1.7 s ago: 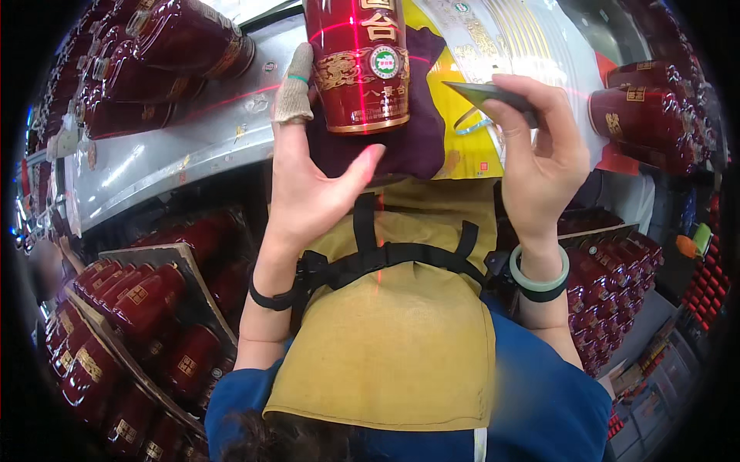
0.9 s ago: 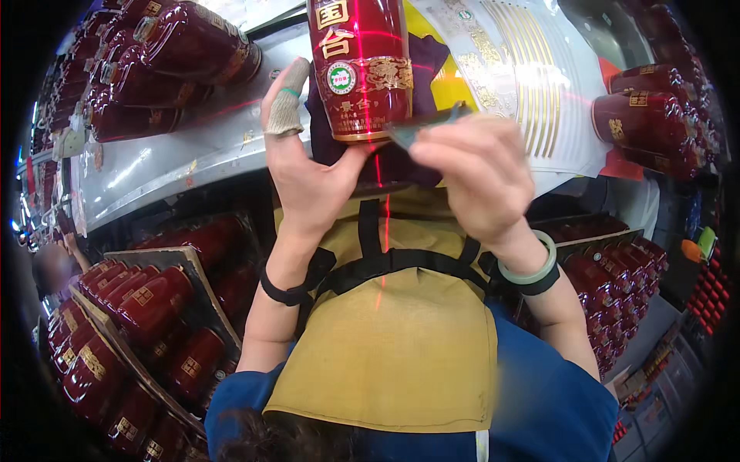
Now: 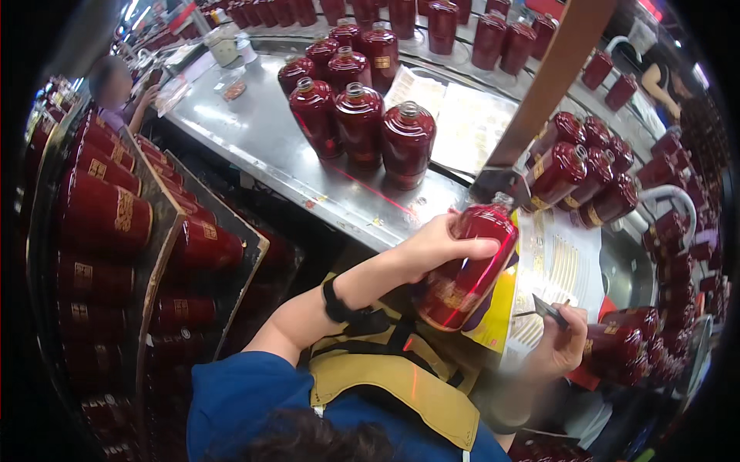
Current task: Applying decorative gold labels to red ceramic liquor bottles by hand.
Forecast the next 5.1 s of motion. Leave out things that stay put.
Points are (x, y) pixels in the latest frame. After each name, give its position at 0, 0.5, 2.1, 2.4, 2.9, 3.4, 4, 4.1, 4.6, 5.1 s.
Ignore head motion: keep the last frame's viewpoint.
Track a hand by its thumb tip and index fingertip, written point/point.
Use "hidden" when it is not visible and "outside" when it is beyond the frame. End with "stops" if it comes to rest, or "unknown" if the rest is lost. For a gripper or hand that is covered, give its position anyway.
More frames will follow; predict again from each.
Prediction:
red ceramic liquor bottle: (468, 266) (318, 156) stops
red ceramic liquor bottle: hidden hidden hidden (455, 225) (481, 243) (496, 235) (501, 228) (501, 228) (491, 239) (484, 235)
dark flat scraper card: (548, 311) (539, 294) (544, 281) (555, 289) (560, 300) (552, 296) (561, 303) (573, 303) (545, 317) (494, 312)
thin gold label strip: (523, 314) (523, 314) (523, 314) (523, 314) (523, 314) (523, 314) (528, 292) (517, 297) (519, 299) (461, 287)
left hand: (495, 248)/(497, 231) (343, 151)/(307, 142) unknown
right hand: (539, 317)/(556, 313) (533, 298)/(546, 292) (538, 263)/(536, 255) (543, 272)/(545, 262) (546, 285)/(549, 278) (535, 278)/(549, 261) (549, 286)/(549, 263) (563, 283)/(560, 266) (521, 303)/(523, 301) (471, 297)/(477, 297)

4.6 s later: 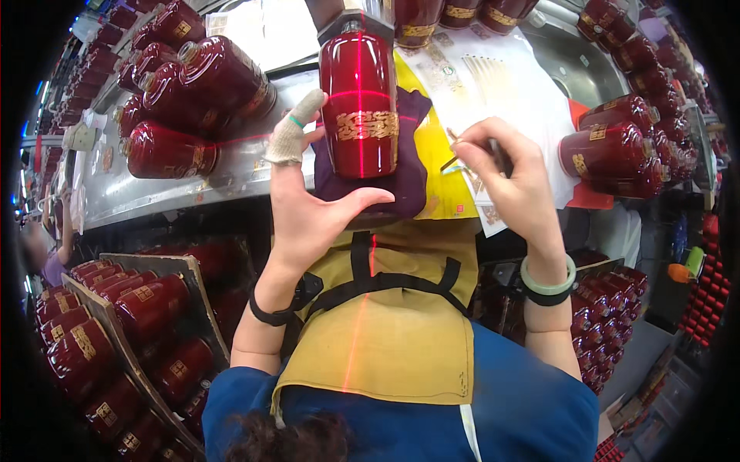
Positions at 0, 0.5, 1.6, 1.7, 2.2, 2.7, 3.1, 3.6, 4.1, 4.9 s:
dark flat scraper card: (499, 156) (424, 184) (435, 178) (436, 179) (434, 177) (452, 175) (452, 172) (456, 172) (449, 172) (450, 170)
thin gold label strip: (452, 150) (372, 177) (379, 178) (378, 178) (376, 178) (383, 178) (387, 176) (386, 177) (380, 177) (378, 178)
left hand: (385, 180)/(326, 96) (365, 177)/(323, 108) (351, 171)/(319, 124) (351, 171)/(319, 124) (361, 184)/(330, 146) (350, 175)/(344, 164) (355, 176)/(339, 159) (349, 173)/(342, 162) (352, 173)/(339, 155) (349, 176)/(333, 160)
right hand: (456, 154)/(459, 150) (383, 183)/(392, 178) (391, 171)/(405, 173) (391, 172)/(405, 174) (390, 171)/(406, 173) (409, 171)/(423, 173) (410, 170)/(425, 173) (413, 171)/(430, 171) (405, 171)/(425, 172) (407, 169)/(425, 169)

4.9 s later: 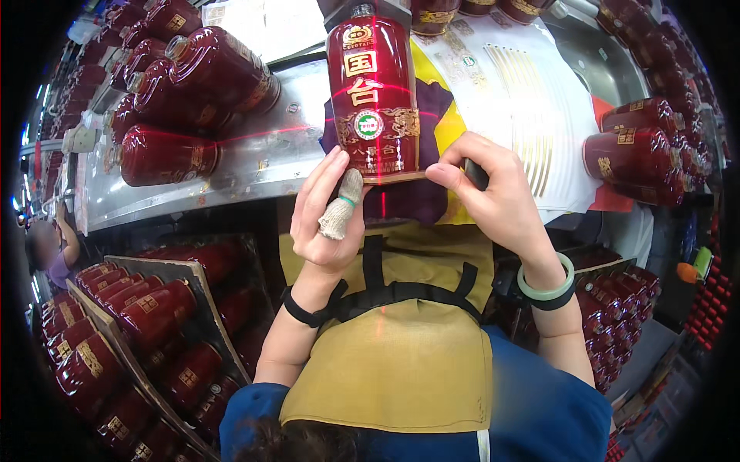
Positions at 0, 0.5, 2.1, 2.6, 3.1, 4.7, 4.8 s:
dark flat scraper card: (475, 174) (480, 171) (473, 177) (473, 173) (478, 192) (471, 176) (472, 175)
thin gold label strip: (394, 178) (414, 173) (396, 178) (408, 174) (390, 185) (394, 177) (393, 177)
left hand: (363, 177)/(345, 162) (379, 171)/(358, 154) (365, 173)/(349, 154) (380, 173)/(366, 150) (356, 181)/(343, 160) (363, 175)/(351, 156) (362, 175)/(350, 155)
right hand: (428, 172)/(447, 172) (435, 168)/(451, 167) (427, 176)/(445, 173) (429, 170)/(448, 169) (417, 193)/(431, 182) (425, 172)/(443, 170) (425, 172)/(443, 170)

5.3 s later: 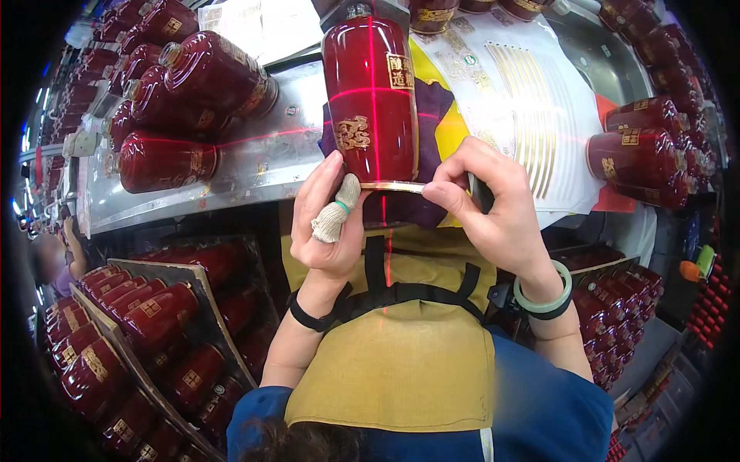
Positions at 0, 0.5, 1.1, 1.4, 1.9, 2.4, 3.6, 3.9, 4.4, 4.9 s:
dark flat scraper card: (479, 193) (475, 178) (468, 177) (461, 179) (457, 181) (451, 174) (426, 198) stops
thin gold label strip: (393, 186) (409, 180) (405, 179) (389, 182) (395, 183) (388, 182) (382, 182) (382, 183) (394, 179) (380, 180)
left hand: (359, 181)/(333, 159) (385, 179)/(366, 155) (382, 178)/(368, 158) (364, 179)/(349, 159) (372, 179)/(364, 164) (363, 180)/(353, 166) (365, 177)/(351, 131) (369, 166)/(343, 115) (377, 168)/(387, 120) (363, 179)/(344, 137)
right hand: (425, 190)/(443, 184) (430, 175)/(450, 173) (422, 174)/(440, 171) (411, 178)/(431, 173) (411, 175)/(431, 173) (404, 172)/(426, 173) (426, 174)/(429, 168) (430, 174)/(431, 166) (427, 168)/(429, 163) (437, 163)/(439, 161)

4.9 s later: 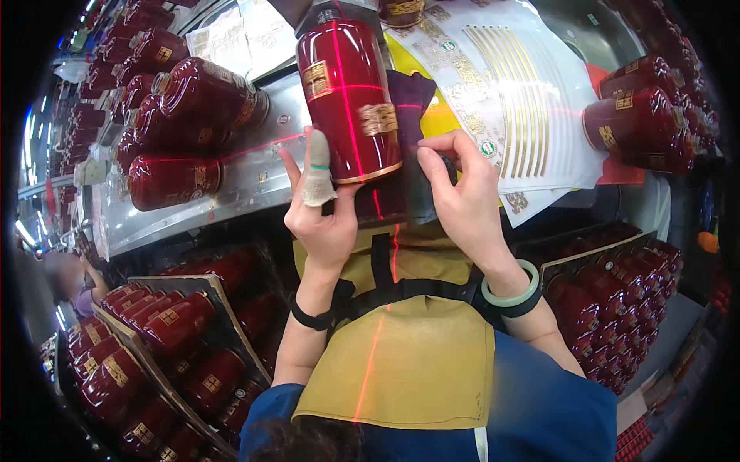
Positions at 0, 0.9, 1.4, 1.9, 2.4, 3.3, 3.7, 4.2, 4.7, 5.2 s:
red ceramic liquor bottle: (349, 99) (352, 95) (355, 95) (257, 140) (192, 169) stops
red ceramic liquor bottle: (120, 103) (120, 103) (120, 103) (120, 103) (120, 103) (132, 109) (47, 120) (153, 77) (371, 97) (349, 86)
dark flat scraper card: (422, 185) (444, 172) (431, 177) (457, 167) (439, 163) (437, 123) (440, 132) (474, 152) (447, 142) hidden
thin gold label strip: (370, 176) (369, 171) (373, 169) hidden hidden hidden hidden hidden (249, 169) (249, 169)
left hand: (354, 176)/(328, 138) (325, 67)/(330, 80) (313, 69)/(331, 69) (275, 152)/(211, 125) (207, 140)/(115, 187) (146, 107)/(129, 111) unknown
right hand: (424, 151)/(427, 149) (446, 142)/(451, 140) (428, 149)/(433, 147) (468, 131)/(468, 131) (442, 129)/(444, 129) (439, 97)/(444, 95) (424, 111)/(414, 106) (390, 211)/(432, 50) (389, 182)/(413, 81) (515, 57)/(521, 60)

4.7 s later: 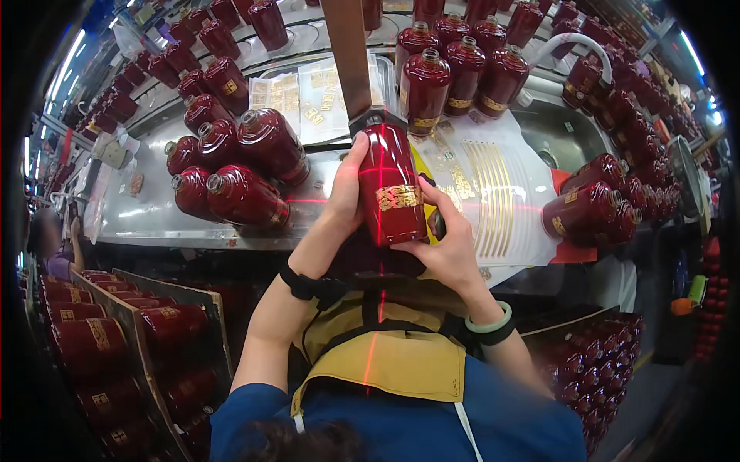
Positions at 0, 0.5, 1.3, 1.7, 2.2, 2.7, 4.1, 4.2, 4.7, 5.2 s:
red ceramic liquor bottle: (391, 185) (376, 174) (384, 181) stops
thin gold label strip: hidden (507, 202) (531, 174) (386, 235) (384, 238) (384, 239) (387, 237) stops
left hand: (360, 134)/(395, 148) (401, 222)/(354, 171) (383, 237)/(355, 189) (373, 243)/(355, 187) (369, 236)/(349, 194) (370, 237)/(348, 195) (373, 239)/(374, 228) (371, 237)/(370, 227) (370, 238)/(368, 223) (370, 234)/(352, 194)
right hand: (393, 245)/(422, 180) (494, 167)/(499, 169) (539, 130)/(542, 135) (402, 234)/(406, 235) (399, 237)/(411, 239) (400, 237)/(410, 239) (398, 235)/(411, 239) (399, 236)/(412, 238) (409, 234)/(420, 236) (409, 240)/(419, 240)

